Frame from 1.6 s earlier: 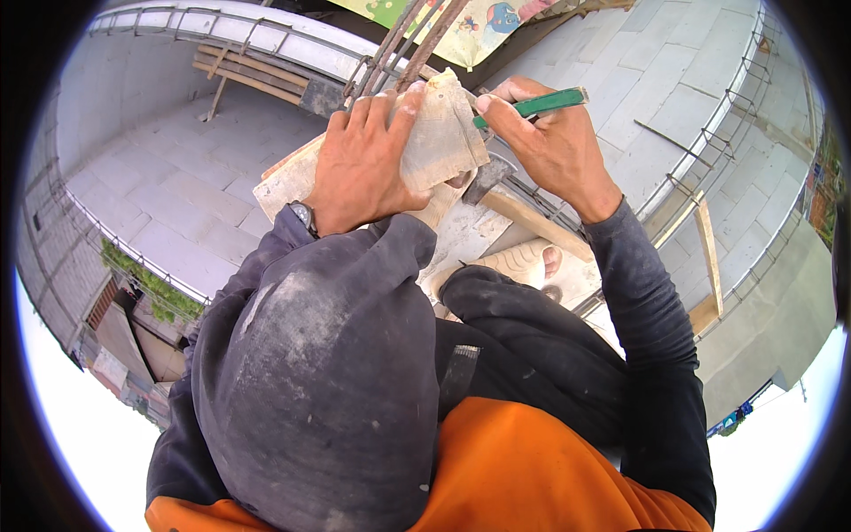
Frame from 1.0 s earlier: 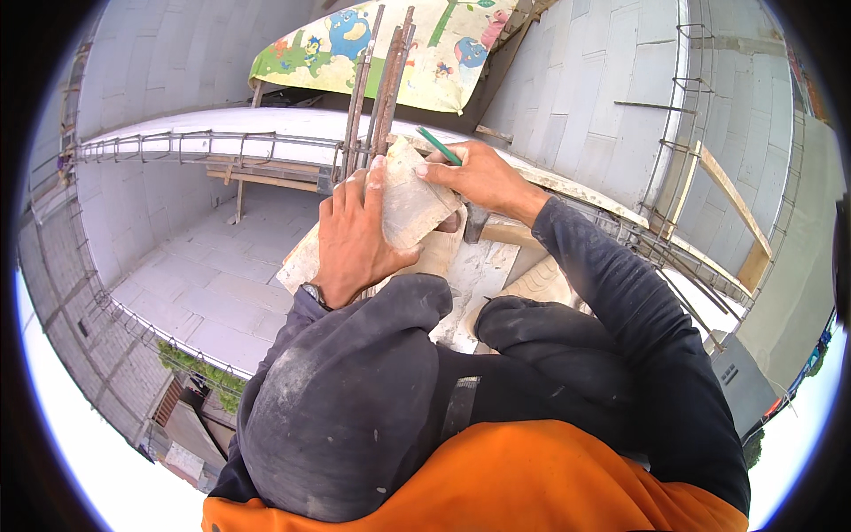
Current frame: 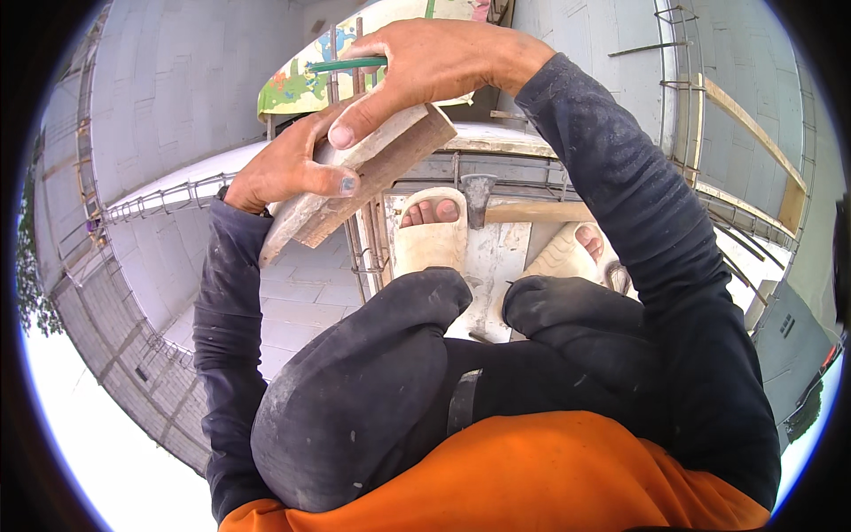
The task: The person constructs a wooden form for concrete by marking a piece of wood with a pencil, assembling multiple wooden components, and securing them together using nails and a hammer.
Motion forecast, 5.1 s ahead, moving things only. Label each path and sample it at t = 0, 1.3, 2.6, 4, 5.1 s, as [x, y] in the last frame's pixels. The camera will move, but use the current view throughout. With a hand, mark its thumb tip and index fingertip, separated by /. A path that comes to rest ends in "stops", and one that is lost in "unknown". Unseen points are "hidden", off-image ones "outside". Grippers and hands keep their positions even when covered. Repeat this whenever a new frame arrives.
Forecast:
L-shaped wooden plank form: [362, 173] [394, 43] [439, 78] [395, 71] [393, 30]
green carpenter pencil: [348, 64] [485, 13] outside [624, 224] [601, 357]
left hand: [347, 186]/[359, 105] [347, 27]/[353, 9] [425, 48]/[444, 58] [366, 66]/[390, 61] outside/[388, 5]
right hand: [350, 143]/[363, 85] [442, 45]/[467, 20] outside/[484, 10] [619, 227]/[623, 223] [592, 350]/[601, 352]

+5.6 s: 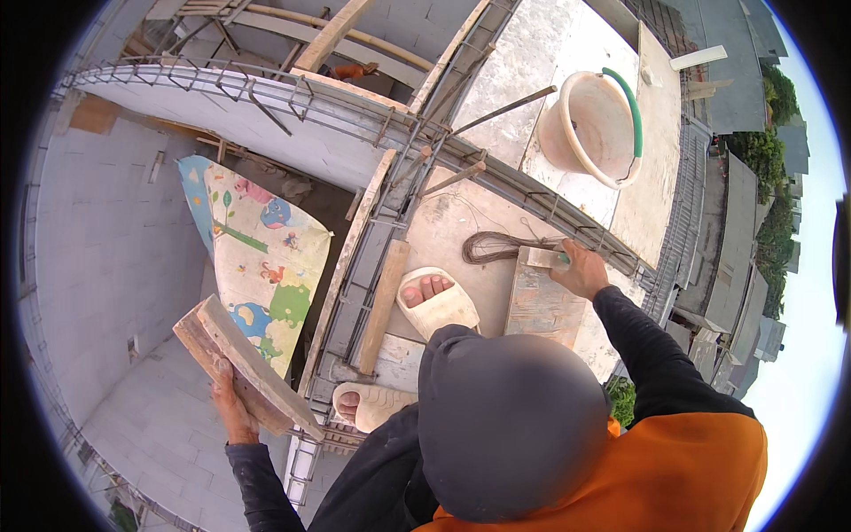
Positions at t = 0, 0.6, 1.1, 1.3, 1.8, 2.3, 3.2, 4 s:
L-shaped wooden plank form: [246, 368] [250, 367] [257, 369] [252, 350] [248, 352] [243, 361] [204, 318] [225, 353]
green carpenter pencil: [564, 259] [556, 257] [551, 249] [546, 253] [536, 263] [524, 273] [528, 273] hidden
long wooden beam: hidden hidden hidden hidden hidden hidden [394, 68] [377, 49]
left hand: [223, 367]/[229, 356] [229, 361]/[237, 353] [232, 360]/[244, 350] [228, 350]/[248, 341] [221, 355]/[241, 343] [223, 364]/[237, 352] [180, 313]/[192, 307] [199, 347]/[212, 347]
right hand: [553, 270]/[561, 247] [550, 277]/[553, 251] [546, 269]/[548, 244] [542, 269]/[546, 244] [542, 263]/[544, 239] [519, 275]/[529, 265] [416, 6]/[429, 0] [425, 60]/[404, 31]

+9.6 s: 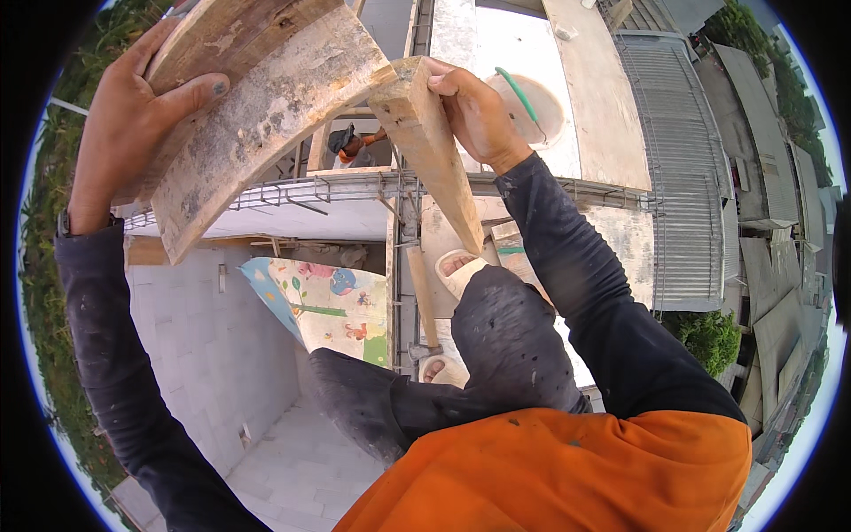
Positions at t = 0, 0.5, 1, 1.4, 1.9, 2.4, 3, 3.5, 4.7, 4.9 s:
L-shaped wooden plank form: [246, 100] [194, 143] [156, 180] [240, 100] [421, 3] outside outside outside [312, 67] [293, 86]
long wooden beam: [432, 153] [491, 134] [545, 108] [503, 103] [512, 101] [526, 104] [543, 107] [537, 101] [447, 119] [439, 126]
left hand: [219, 83]/[198, 27] [180, 95]/[181, 36] [141, 129]/[151, 55] [211, 71]/[186, 23] outside outside outside outside [297, 22]/[291, 1] [273, 62]/[265, 15]
right hand: [438, 77]/[399, 70] [585, 26]/[472, 74] outside [542, 28]/[477, 49] [560, 24]/[489, 33] [562, 17]/[494, 27] [586, 31]/[515, 29] [578, 19]/[503, 23] [450, 12]/[423, 29] [415, 35]/[391, 56]

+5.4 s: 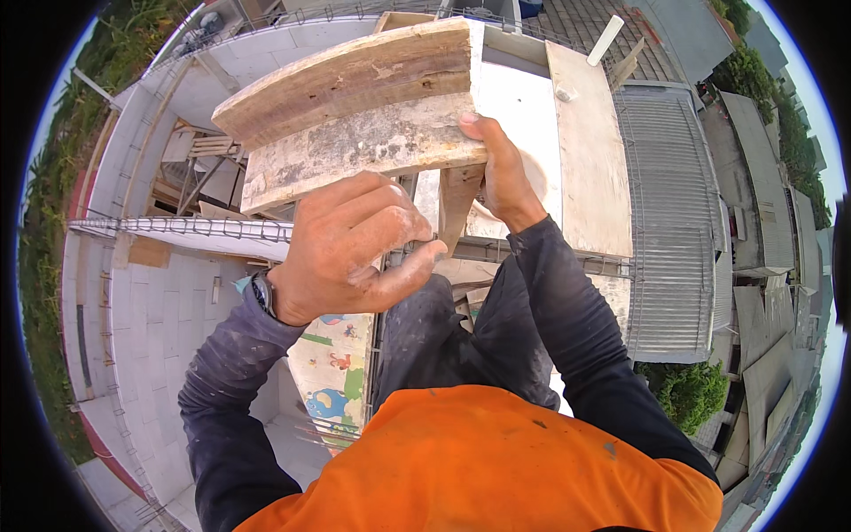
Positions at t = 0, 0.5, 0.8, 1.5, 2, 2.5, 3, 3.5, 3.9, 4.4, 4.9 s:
L-shaped wooden plank form: [362, 117] [349, 117] [352, 113] [333, 106] [283, 146] [288, 138] [289, 127] [315, 118] [321, 115] [325, 113] [334, 115]
long wooden beam: [457, 199] [450, 202] [448, 204] [440, 175] [405, 183] [393, 184] [403, 200] [424, 203] [427, 199] [430, 197] [436, 192]
left hand: [420, 251]/[415, 233] [395, 138]/[403, 124] [377, 136]/[388, 116] [347, 113]/[361, 81] [321, 139]/[347, 114] [316, 142]/[339, 116] [328, 143]/[341, 125] [345, 136]/[356, 119] [353, 133]/[366, 123] [356, 135]/[367, 119] [364, 130]/[377, 121]
right hand: [472, 119]/[445, 127] [453, 121]/[431, 132] [468, 143]/[428, 132] [428, 179]/[434, 129] [407, 192]/[410, 134] [396, 195]/[412, 130] [389, 191]/[403, 126] [408, 177]/[419, 116] [418, 169]/[429, 115] [421, 171]/[431, 118] [430, 171]/[439, 114]

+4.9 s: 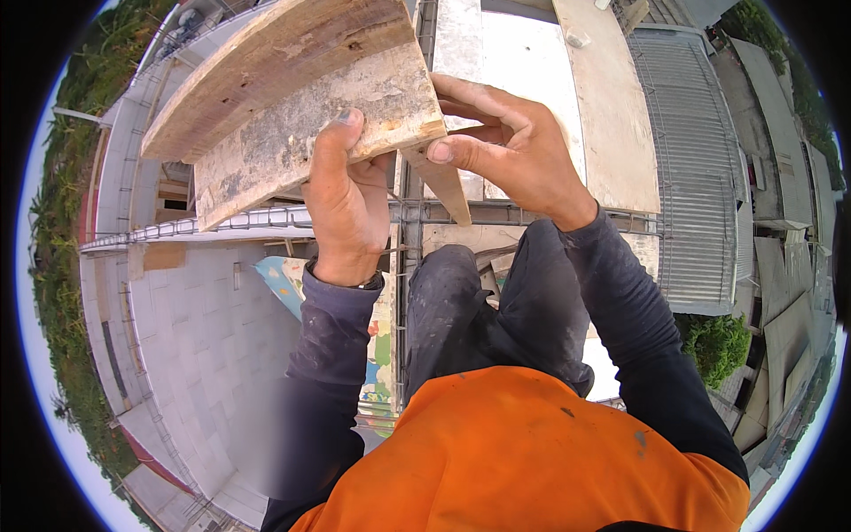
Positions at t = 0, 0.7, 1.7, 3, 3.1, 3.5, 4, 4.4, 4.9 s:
L-shaped wooden plank form: [299, 106] [303, 101] [312, 69] [315, 70] [309, 79] [302, 92] [296, 96] [297, 127] [310, 154]
long wooden beam: [443, 182] [422, 159] [415, 143] [428, 138] [430, 148] [419, 161] [412, 162] [401, 169] [400, 182]
left hand: [340, 118]/[356, 102] [291, 153]/[304, 125] [292, 107]/[336, 70] [357, 107]/[361, 99] [350, 113]/[367, 99] [364, 115]/[376, 101] [366, 115]/[374, 101] [337, 117]/[360, 95] [341, 128]/[373, 110]
right hand: [432, 159]/[436, 81] [527, 145]/[525, 146] [513, 165]/[507, 163] [496, 24]/[486, 11] [440, 48]/[440, 38] [421, 71]/[421, 55] [426, 79]/[421, 65] [374, 79]/[387, 66] [354, 105]/[360, 93]

